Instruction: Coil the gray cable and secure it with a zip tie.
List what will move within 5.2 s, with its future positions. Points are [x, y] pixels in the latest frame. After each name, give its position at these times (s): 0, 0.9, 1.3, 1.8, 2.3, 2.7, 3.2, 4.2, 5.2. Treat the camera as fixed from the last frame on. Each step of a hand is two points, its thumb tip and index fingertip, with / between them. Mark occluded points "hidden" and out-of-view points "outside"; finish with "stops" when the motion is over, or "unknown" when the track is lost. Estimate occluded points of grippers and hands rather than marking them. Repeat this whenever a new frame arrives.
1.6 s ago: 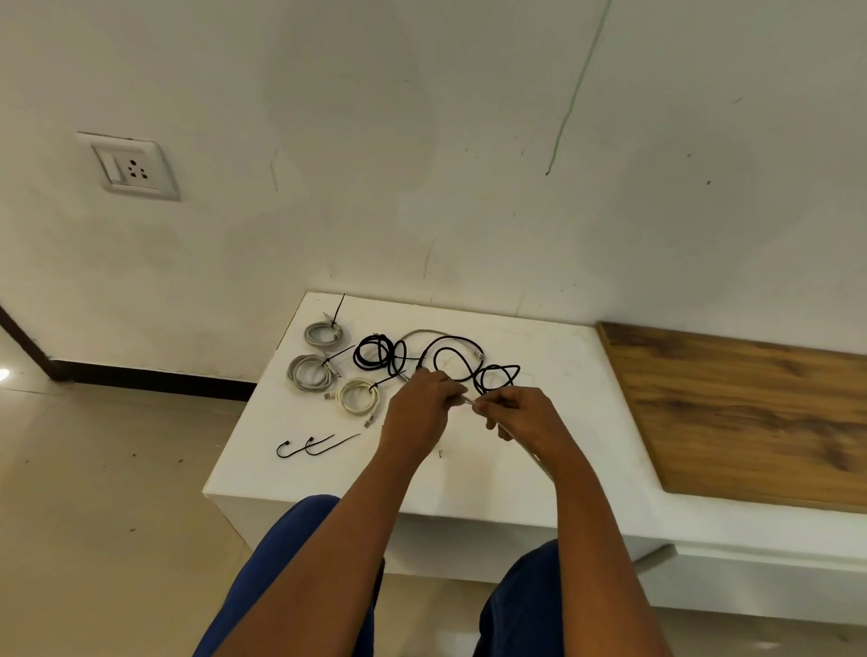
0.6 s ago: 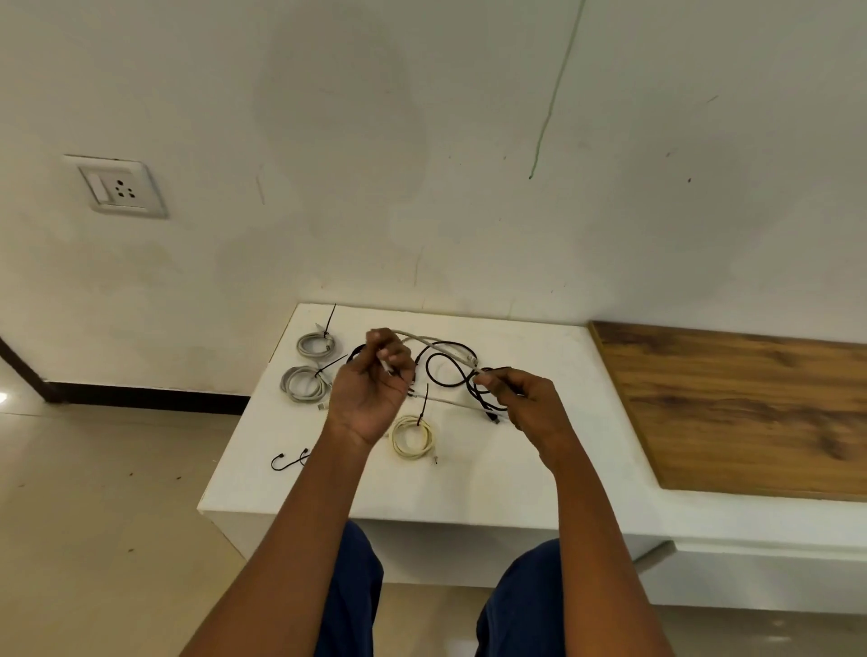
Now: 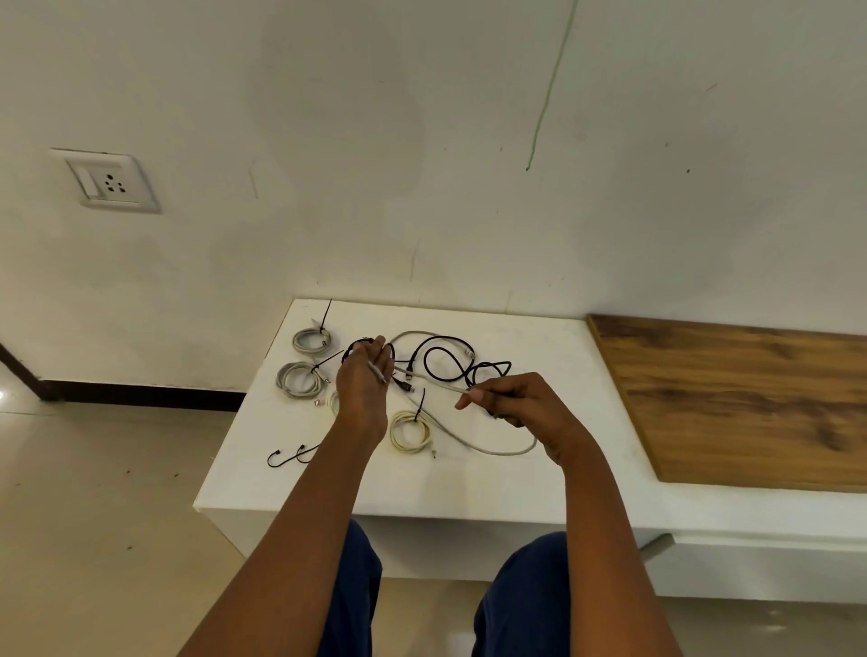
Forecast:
gray cable: [447, 420] [440, 394] [454, 388] [487, 373] [451, 326] [438, 319] [444, 357] [417, 291] [402, 355]
left hand: [367, 347]/[386, 340] [327, 344]/[343, 329] [424, 356]/[433, 366] [480, 366]/[496, 381] [417, 298]/[413, 305] [395, 285]/[408, 281] [429, 322]/[445, 329] [386, 271]/[391, 282] [370, 319]/[399, 311]
right hand: [467, 392]/[458, 403] [472, 402]/[458, 410] [488, 360]/[470, 371] [513, 342]/[497, 349] [491, 343]/[485, 362] [498, 348]/[498, 362] [481, 351]/[472, 360] [479, 308]/[470, 321] [468, 366]/[464, 383]

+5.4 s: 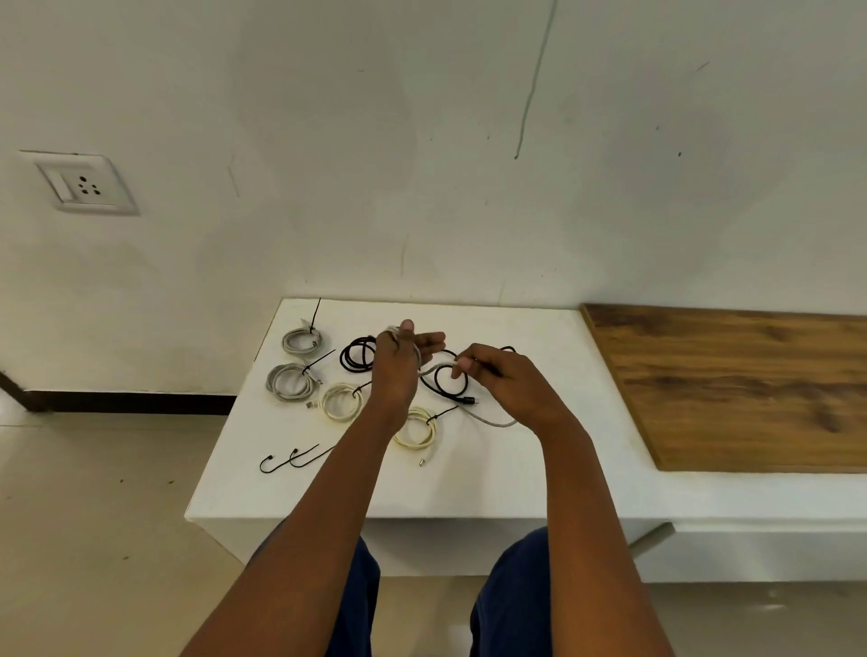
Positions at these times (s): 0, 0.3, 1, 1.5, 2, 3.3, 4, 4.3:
gray cable: [417, 355] [456, 368] [442, 324] [374, 315] [386, 348] [421, 337] [437, 368] [445, 375]
left hand: [411, 324]/[425, 336] [453, 342]/[468, 367] [415, 300]/[430, 319] [330, 288]/[350, 292] [371, 325]/[382, 324] [391, 304]/[407, 310] [445, 340]/[442, 365] [445, 339]/[466, 385]
right hand: [461, 357]/[458, 378] [474, 347]/[469, 352] [497, 340]/[480, 349] [474, 359]/[468, 370] [463, 355]/[455, 369] [462, 364]/[452, 364] [453, 381]/[445, 374] [453, 381]/[459, 367]

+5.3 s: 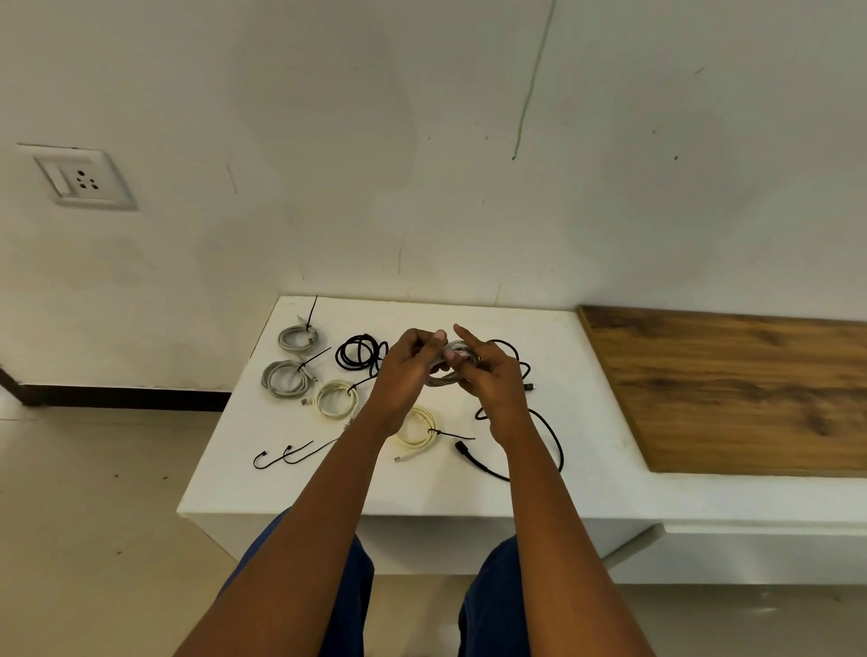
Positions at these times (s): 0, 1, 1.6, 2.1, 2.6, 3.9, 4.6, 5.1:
gray cable: [451, 363] [399, 404] [404, 406] [410, 404] [435, 408] [444, 375] [434, 369] [441, 372]
black zip tie: [308, 455] [308, 455] [318, 447] [328, 439] [390, 353] [428, 361] hidden hidden
left hand: [441, 333]/[444, 347] [387, 377]/[389, 357] [328, 454]/[319, 442] [326, 440]/[325, 437] [394, 344]/[400, 338] [439, 364]/[438, 377] [423, 367]/[427, 380] [432, 364]/[440, 376]
right hand: [446, 351]/[453, 325] [405, 379]/[394, 375] [408, 380]/[392, 376] [415, 377]/[398, 374] [422, 366]/[413, 377] [450, 346]/[437, 341] [452, 357]/[449, 338] [455, 358]/[442, 351]

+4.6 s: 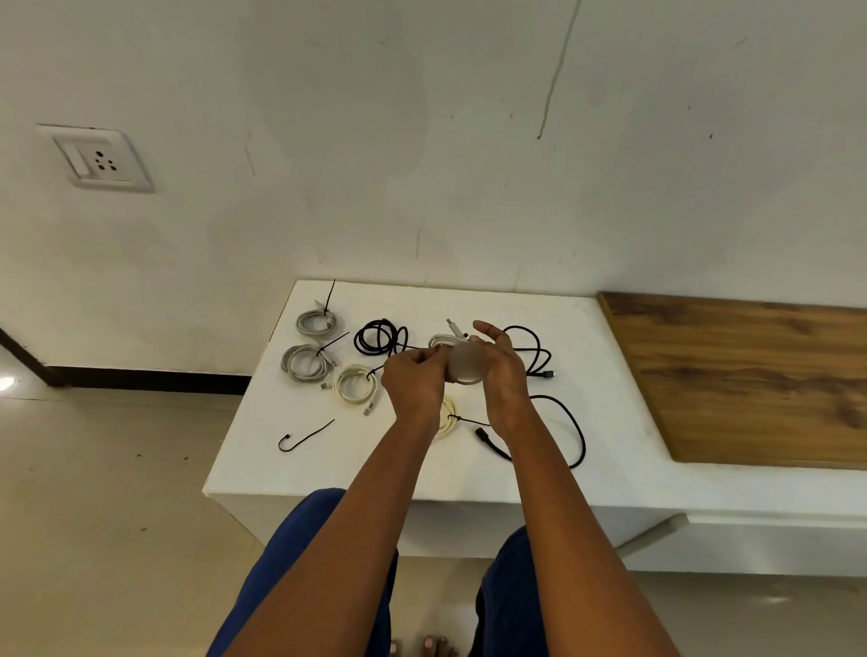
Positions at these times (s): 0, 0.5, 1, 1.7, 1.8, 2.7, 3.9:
gray cable: [457, 355] [464, 358] [482, 351] [475, 365] stops
black zip tie: hidden hidden [480, 345] [482, 328] [482, 326] [469, 323] [463, 323]
left hand: [445, 353]/[450, 366] [455, 350]/[463, 362] [473, 343]/[477, 358] [475, 334]/[472, 326] [470, 329]/[468, 323] [458, 329]/[461, 330] [456, 323]/[459, 320]
right hand: [475, 343]/[472, 324] [478, 344]/[465, 337] [499, 324]/[493, 323] [485, 326]/[479, 330] [482, 325]/[476, 329] [470, 329]/[462, 326] [466, 326]/[457, 327]

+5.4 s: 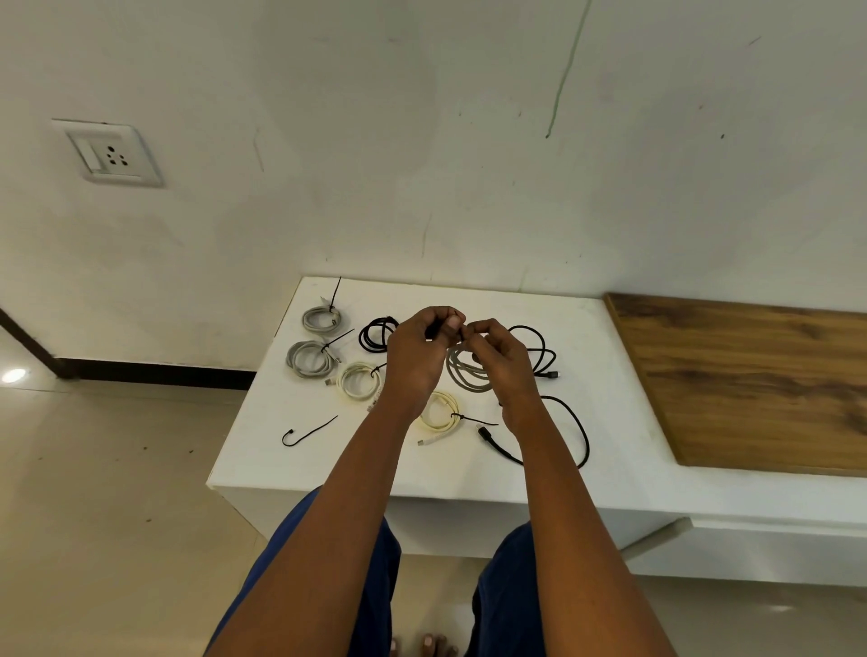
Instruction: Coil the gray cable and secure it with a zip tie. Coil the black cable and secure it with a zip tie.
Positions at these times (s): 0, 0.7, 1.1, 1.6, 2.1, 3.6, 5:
gray cable: [469, 367] [461, 366] [466, 342] [458, 344] stops
black cable: [546, 387] [546, 387] [546, 387] [546, 387] [528, 358] [498, 362] [456, 374]
black zip tie: [462, 328] [461, 320] [490, 312] [471, 331] [477, 335] stops
left hand: [454, 318]/[461, 318] [437, 316]/[447, 310] [448, 342]/[451, 347] [446, 346]/[442, 350] [483, 414]/[481, 394] [451, 359]/[465, 376] [373, 336]/[393, 335]
right hand: [464, 327]/[459, 335] [472, 344]/[464, 333] [483, 348]/[478, 339] [482, 361]/[480, 353] [496, 398]/[492, 396] [500, 367]/[489, 382] [481, 373]/[476, 394]

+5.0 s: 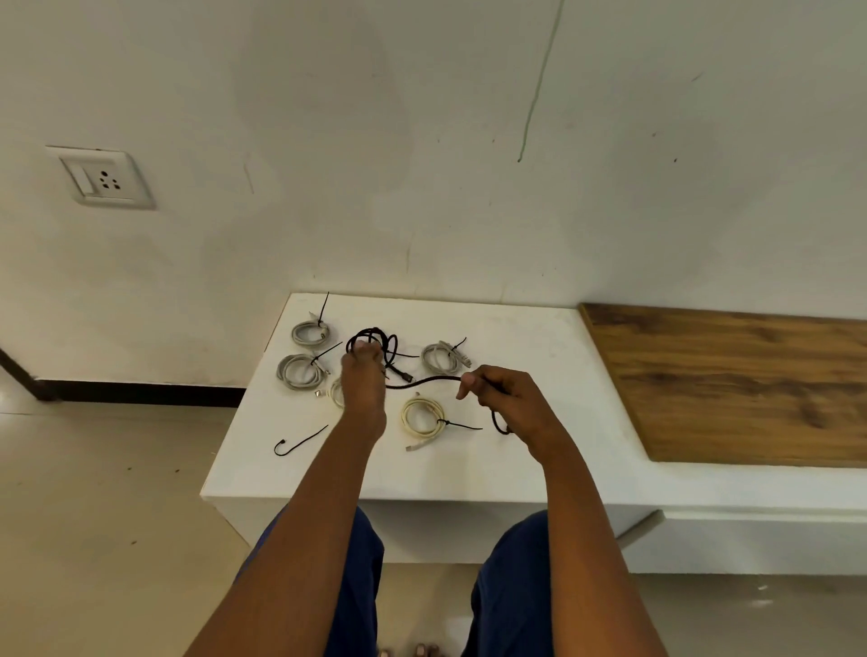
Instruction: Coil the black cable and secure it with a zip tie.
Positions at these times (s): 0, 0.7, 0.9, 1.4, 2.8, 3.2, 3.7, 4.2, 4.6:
black cable: [440, 379] [492, 391] [474, 395] [451, 378] [452, 351] [426, 388] [489, 400] [460, 363] [462, 347]
left hand: [361, 346]/[380, 345] [473, 370]/[482, 382] [446, 343]/[440, 348] [335, 327]/[344, 328] [387, 313]/[383, 322] [346, 330]/[381, 328] [457, 366]/[453, 387] [425, 359]/[412, 373] [424, 354]/[411, 368]
right hand: [463, 377]/[459, 397] [503, 340]/[496, 368] [485, 346]/[479, 374] [467, 380]/[470, 403] [466, 373]/[465, 390] [443, 414]/[441, 408] [475, 376]/[464, 385] [516, 344]/[499, 347] [563, 360]/[568, 346]

